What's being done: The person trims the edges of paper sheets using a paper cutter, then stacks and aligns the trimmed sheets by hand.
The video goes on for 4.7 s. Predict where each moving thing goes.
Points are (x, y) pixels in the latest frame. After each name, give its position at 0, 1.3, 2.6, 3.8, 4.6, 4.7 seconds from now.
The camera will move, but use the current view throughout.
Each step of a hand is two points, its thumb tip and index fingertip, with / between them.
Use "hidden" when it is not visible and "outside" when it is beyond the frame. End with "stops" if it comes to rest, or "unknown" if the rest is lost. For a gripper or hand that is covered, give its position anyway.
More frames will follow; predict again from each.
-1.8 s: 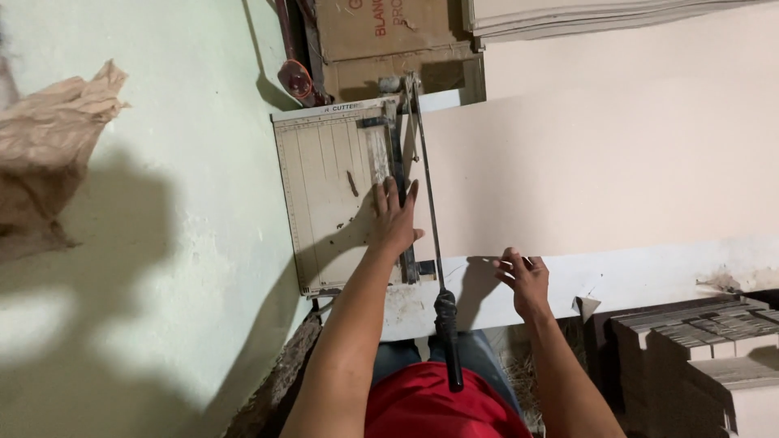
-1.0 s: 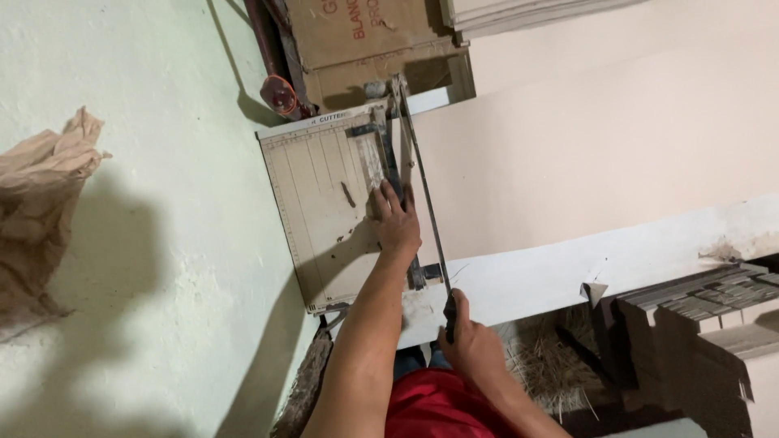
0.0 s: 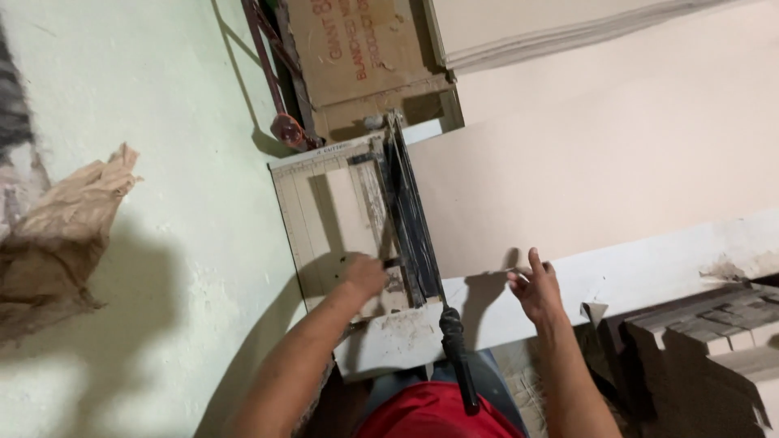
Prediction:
large beige paperboard sheet: (609, 173) (591, 167) (591, 167) (607, 179) (585, 165) (585, 165)
paper cutter blade arm with black handle: (442, 290) (431, 252) (447, 281) (447, 281) (445, 274) (443, 275)
narrow beige paper strip: (351, 221) (323, 218) stops
left hand: (388, 275)/(379, 279) (418, 263)/(406, 209) (418, 266)/(405, 214) (381, 270)/(378, 261) (422, 266)/(408, 208) (422, 266)/(409, 208)
right hand: (533, 248)/(545, 264) (441, 330)/(450, 299) (471, 279)/(477, 280) (537, 256)/(543, 267) (441, 327)/(465, 284) (431, 341)/(460, 294)

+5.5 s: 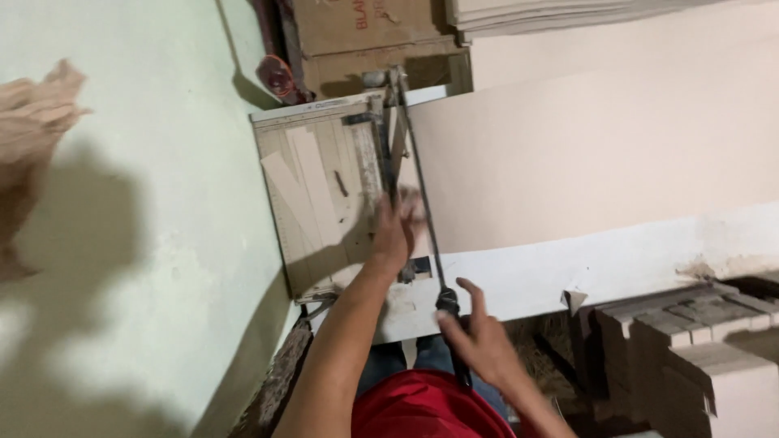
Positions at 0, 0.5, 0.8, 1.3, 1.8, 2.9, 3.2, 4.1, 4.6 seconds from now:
large beige paperboard sheet: (602, 156) (556, 156) (557, 157) (604, 166) (604, 202) (593, 163) (593, 163) (605, 167) (599, 171)
paper cutter blade arm with black handle: (437, 258) (432, 260) (432, 260) (432, 260) (432, 260) (430, 254) (420, 231) (431, 264) (431, 264)
narrow beige paper strip: (307, 179) (307, 179) (309, 198) (307, 196) (308, 196) (306, 189) stops
narrow beige paper strip: (292, 198) (292, 198) (291, 202) (290, 181) (290, 181) hidden hidden hidden hidden
narrow beige paper strip: (410, 189) (343, 192) (315, 190) hidden hidden hidden hidden hidden hidden
narrow beige paper strip: hidden hidden hidden hidden hidden hidden (402, 181) (358, 188) (327, 195)
left hand: (409, 228)/(418, 206) (365, 268)/(366, 264) (342, 245)/(332, 239) (322, 222)/(297, 197) (324, 222)/(301, 196) (404, 237)/(401, 181) (408, 240)/(401, 182) (382, 265)/(381, 264) (395, 235)/(394, 194)
right hand: (434, 320)/(450, 286) (419, 244)/(421, 225) (419, 246)/(419, 231) (531, 240)/(561, 246) (521, 282)/(530, 289) (408, 336)/(444, 281) (427, 322)/(436, 287) (510, 247)/(520, 257) (485, 248)/(479, 261)

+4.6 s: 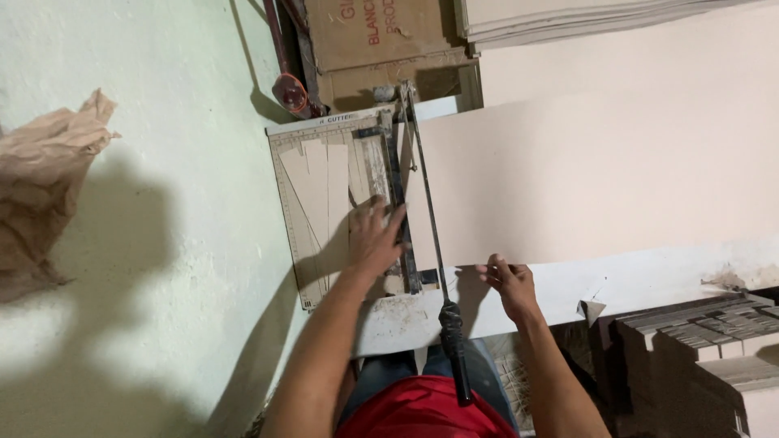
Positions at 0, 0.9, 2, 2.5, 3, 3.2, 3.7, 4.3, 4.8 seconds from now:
large beige paperboard sheet: (609, 176) (602, 170) (595, 208) (587, 168) (587, 168) (587, 168) (598, 184) (580, 171) (580, 171)
paper cutter blade arm with black handle: (442, 274) (437, 264) (446, 276) (446, 276) (434, 241) (441, 264) (444, 269) (444, 269) (432, 243)
narrow beige paper strip: hidden (415, 192) (336, 204) (336, 204) (336, 204) (336, 204) hidden hidden hidden
narrow beige paper strip: hidden hidden hidden hidden (414, 190) (416, 189) (338, 204) stops
left hand: (404, 243)/(402, 203) (421, 257)/(418, 201) (409, 240)/(407, 208) (417, 252)/(410, 196) (416, 252)/(411, 195) (423, 249)/(436, 224) (353, 277)/(369, 260) (419, 250)/(409, 201) (416, 252)/(410, 198)
right hand: (495, 255)/(489, 268) (430, 336)/(458, 293) (509, 274)/(505, 279) (471, 278)/(477, 279) (434, 321)/(449, 291) (441, 327)/(459, 292) (540, 254)/(542, 268) (479, 269)/(477, 277) (434, 315)/(446, 289)

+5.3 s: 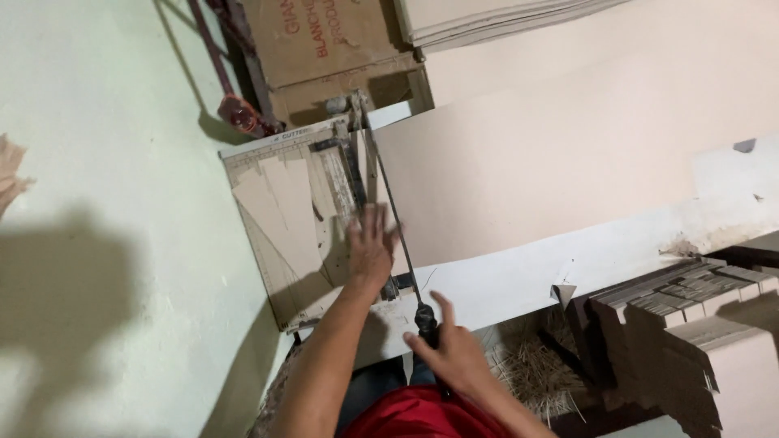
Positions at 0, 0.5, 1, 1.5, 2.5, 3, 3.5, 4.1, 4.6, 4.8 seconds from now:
large beige paperboard sheet: (536, 162) (540, 176) (522, 174) (523, 171) (525, 166) (533, 184) (506, 180) (516, 174) stops
paper cutter blade arm with black handle: (410, 268) (414, 277) (414, 277) (406, 258) (414, 276) (414, 276) (414, 276) (403, 248) (410, 270) (412, 276)
narrow beige paper strip: (382, 201) (308, 226) (302, 226) (302, 226) hidden hidden hidden hidden hidden hidden
narrow beige paper strip: hidden hidden hidden (377, 203) (303, 218) (299, 215) hidden hidden hidden hidden
left hand: (393, 256)/(392, 215) (345, 283)/(346, 281) (396, 257)/(374, 217) (384, 260)/(375, 206) (332, 271)/(331, 262) (307, 237)/(273, 217) (393, 263)/(375, 212) (394, 263)/(374, 208) (400, 255)/(393, 226) (392, 277)/(395, 284)
right hand: (407, 335)/(428, 296) (512, 242)/(515, 256) (477, 251)/(474, 260) (421, 336)/(427, 298) (411, 272)/(407, 264) (516, 251)/(521, 264) (469, 260)/(468, 274) (416, 331)/(425, 296) (412, 343)/(434, 294) (457, 303)/(453, 293)

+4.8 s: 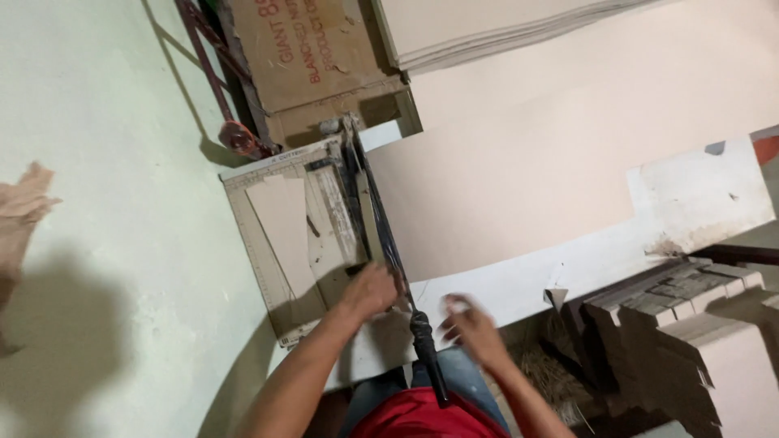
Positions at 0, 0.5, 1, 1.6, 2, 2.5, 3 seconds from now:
large beige paperboard sheet: (502, 186) (581, 212) (635, 228) (555, 186) (506, 210) (487, 186) (492, 185)
narrow beige paper strip: (370, 225) (299, 232) (301, 237) (300, 239) hidden hidden hidden
left hand: (390, 287)/(393, 294) (327, 288)/(332, 271) (317, 260)/(274, 258) (313, 261)/(273, 257) (314, 262)/(270, 251) (390, 265)/(369, 218) (391, 274)/(370, 217)
right hand: (452, 307)/(448, 298) (615, 280)/(616, 263) (700, 93)/(709, 56) (528, 252)/(538, 264) (463, 284)/(468, 292) (446, 261)/(442, 275) (404, 352)/(428, 301)

